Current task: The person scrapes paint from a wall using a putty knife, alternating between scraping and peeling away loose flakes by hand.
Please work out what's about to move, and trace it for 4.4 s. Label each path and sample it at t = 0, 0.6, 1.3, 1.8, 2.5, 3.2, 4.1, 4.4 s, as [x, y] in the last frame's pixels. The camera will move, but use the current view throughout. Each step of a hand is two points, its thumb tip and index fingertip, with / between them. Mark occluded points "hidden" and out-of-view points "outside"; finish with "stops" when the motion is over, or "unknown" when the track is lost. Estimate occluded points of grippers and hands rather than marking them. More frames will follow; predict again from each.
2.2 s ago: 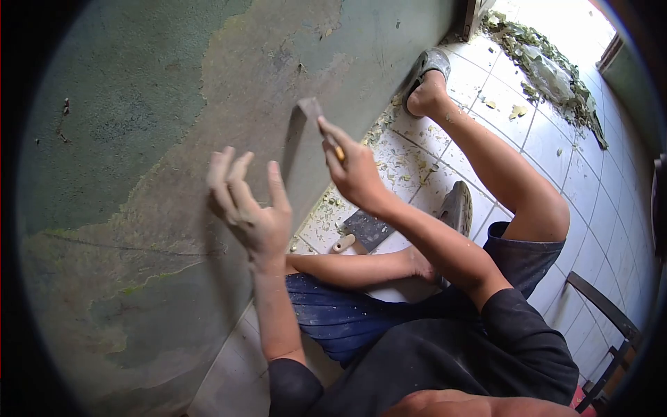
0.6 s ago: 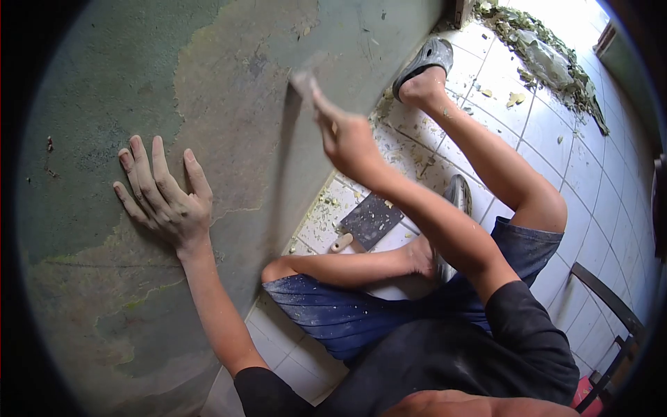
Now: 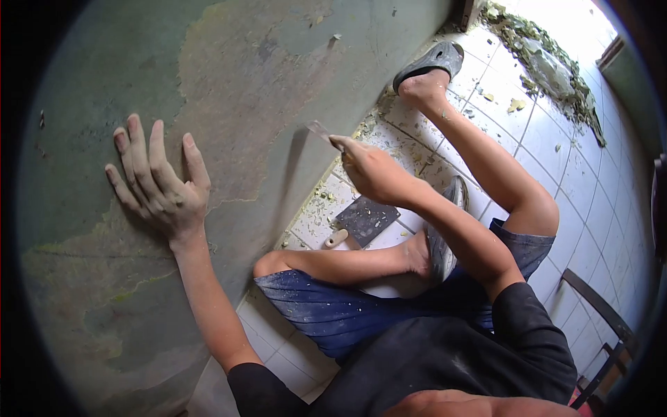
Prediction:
putty knife with wooden handle: [337, 145] [337, 75] [345, 76] [337, 76] [347, 80] [336, 94] [320, 115] [315, 179]
left hand: [183, 133]/[158, 120] [291, 182]/[259, 189] [284, 182]/[257, 177] [285, 183]/[258, 178] [283, 184]/[259, 180] [284, 185]/[257, 181] [312, 192]/[303, 195] [298, 191]/[333, 184]
right hand: [348, 164]/[338, 139] [345, 77]/[345, 73] [354, 77]/[354, 75] [348, 80]/[348, 82] [346, 86]/[350, 80] [346, 89]/[349, 91] [326, 115]/[331, 106] [327, 188]/[329, 180]

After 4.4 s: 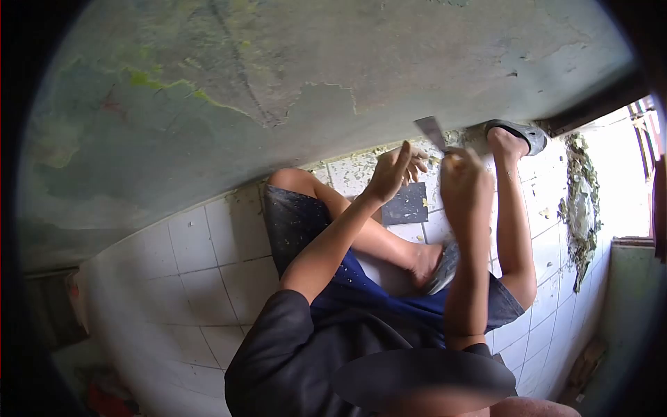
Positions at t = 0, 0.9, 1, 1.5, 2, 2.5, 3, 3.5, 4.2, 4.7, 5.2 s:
putty knife with wooden handle: [443, 147] [381, 146] [379, 144] [379, 139] [377, 135] [373, 133] [382, 127] [391, 126] [395, 126] [389, 133] [384, 135]
left hand: [406, 141]/[425, 160] [371, 118]/[377, 141] [369, 118]/[375, 138] [378, 112]/[377, 136] [378, 111]/[375, 132] [376, 106]/[372, 130] [389, 110]/[378, 130] [389, 108]/[385, 128] [397, 104]/[393, 126] [404, 125]/[395, 136] [388, 118]/[389, 127]
right hand: [449, 162]/[450, 156] [383, 164]/[388, 144] [381, 162]/[389, 143] [373, 157]/[390, 140] [367, 162]/[389, 135] [366, 159]/[386, 135] [373, 147]/[387, 130] [378, 147]/[391, 135] [384, 149]/[397, 135] [378, 152]/[399, 129] [366, 176]/[396, 142]

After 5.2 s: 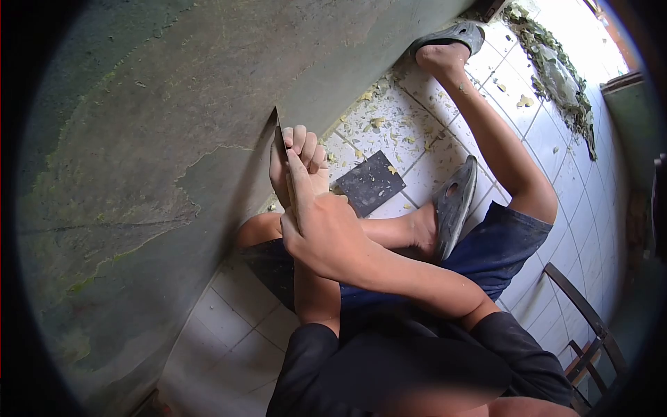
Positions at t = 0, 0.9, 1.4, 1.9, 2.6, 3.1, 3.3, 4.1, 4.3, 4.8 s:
putty knife with wooden handle: [285, 158] [282, 155] [286, 153] [281, 151] [276, 156] [278, 154] [299, 135] [298, 132] [291, 131] [291, 135]
left hand: [281, 135]/[286, 145] [279, 133]/[281, 143] [289, 130]/[290, 139] [282, 131]/[285, 136] [280, 129]/[283, 138] [284, 125]/[286, 135] [295, 117]/[298, 126] [295, 114]/[299, 124] [294, 123]/[295, 126] [296, 104]/[300, 128]
right hand: [290, 217]/[301, 157] [275, 198]/[290, 155] [289, 189]/[303, 153] [275, 197]/[289, 154] [283, 198]/[296, 161] [286, 199]/[297, 149] [290, 179]/[303, 145] [296, 172]/[306, 139] [298, 177]/[306, 146] [306, 175]/[315, 125]

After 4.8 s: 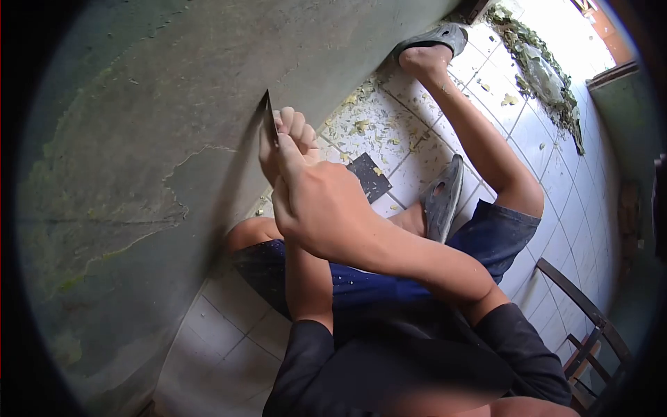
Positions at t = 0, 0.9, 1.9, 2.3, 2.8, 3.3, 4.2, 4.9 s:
putty knife with wooden handle: [275, 136] [289, 116] [286, 115] [300, 102] [309, 90] [321, 84] [324, 77] [338, 69]
left hand: [280, 105]/[284, 129] [287, 99]/[293, 121] [289, 102]/[297, 118] [295, 92]/[305, 109] [306, 83]/[316, 100] [321, 76]/[326, 95] [339, 77]/[345, 79] [343, 68]/[347, 75]
right hand: [290, 174]/[298, 125] [291, 162]/[300, 127] [300, 157]/[307, 121] [303, 146]/[311, 117] [312, 132]/[319, 112] [318, 119]/[325, 100] [332, 109]/[337, 97] [342, 94]/[347, 81]

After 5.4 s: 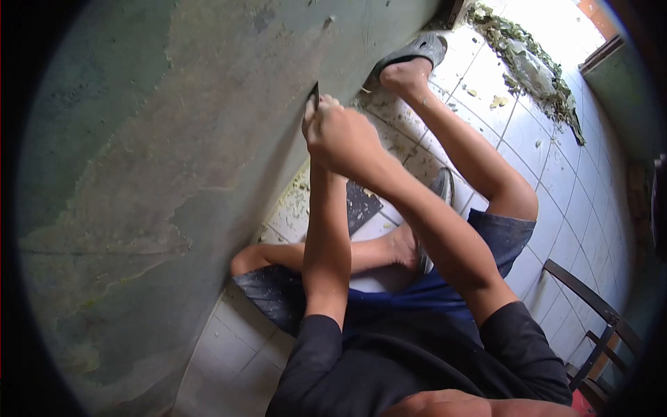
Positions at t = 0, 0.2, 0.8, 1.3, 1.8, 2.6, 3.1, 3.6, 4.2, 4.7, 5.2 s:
putty knife with wooden handle: [316, 101] [310, 102] [326, 137] [345, 158] [332, 173] [273, 229] [228, 254] [222, 239] [257, 215] [259, 223] [254, 224]
left hand: [331, 110]/[329, 115] [320, 107]/[325, 96] [323, 134]/[340, 142] [342, 166]/[359, 163] [329, 192]/[344, 193] [262, 222]/[272, 214] [200, 254]/[220, 246] [205, 234]/[216, 231] [245, 207]/[254, 190] [248, 215]/[256, 198] [228, 219]/[240, 202]
right hand: [315, 121]/[322, 112] [315, 121]/[323, 119] [331, 160]/[334, 148] [359, 167]/[349, 169] [341, 183]/[332, 186] [292, 251]/[296, 234] [251, 265]/[252, 252] [233, 258]/[230, 237] [260, 236]/[264, 220] [264, 243]/[268, 233] [266, 243]/[264, 224]

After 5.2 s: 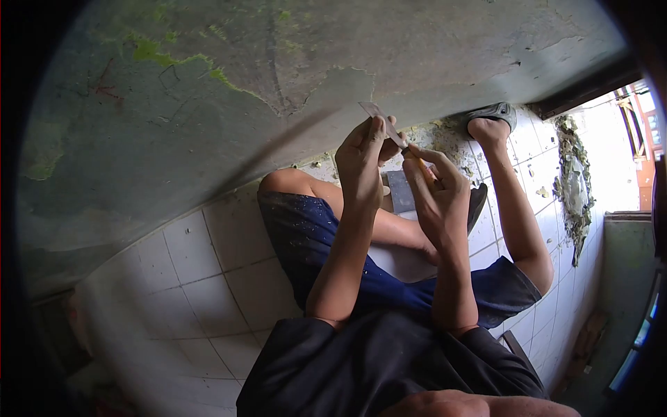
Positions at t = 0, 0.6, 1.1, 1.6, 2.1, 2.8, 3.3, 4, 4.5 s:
putty knife with wooden handle: [400, 143] [396, 144] [385, 145] [389, 136] [387, 139] [385, 135] [382, 138] [388, 134] [366, 125]
left hand: [377, 120]/[385, 116] [390, 118]/[391, 128] [382, 118]/[387, 127] [383, 111]/[389, 124] [381, 118]/[387, 129] [377, 113]/[384, 125] [377, 118]/[382, 129] [377, 112]/[384, 123] [355, 100]/[364, 109]
right hand: [410, 165]/[412, 150] [401, 156]/[395, 167] [384, 160]/[374, 165] [392, 154]/[389, 143] [389, 157]/[388, 144] [388, 152]/[386, 140] [386, 158]/[382, 149] [394, 149]/[395, 140] [372, 149]/[368, 133]

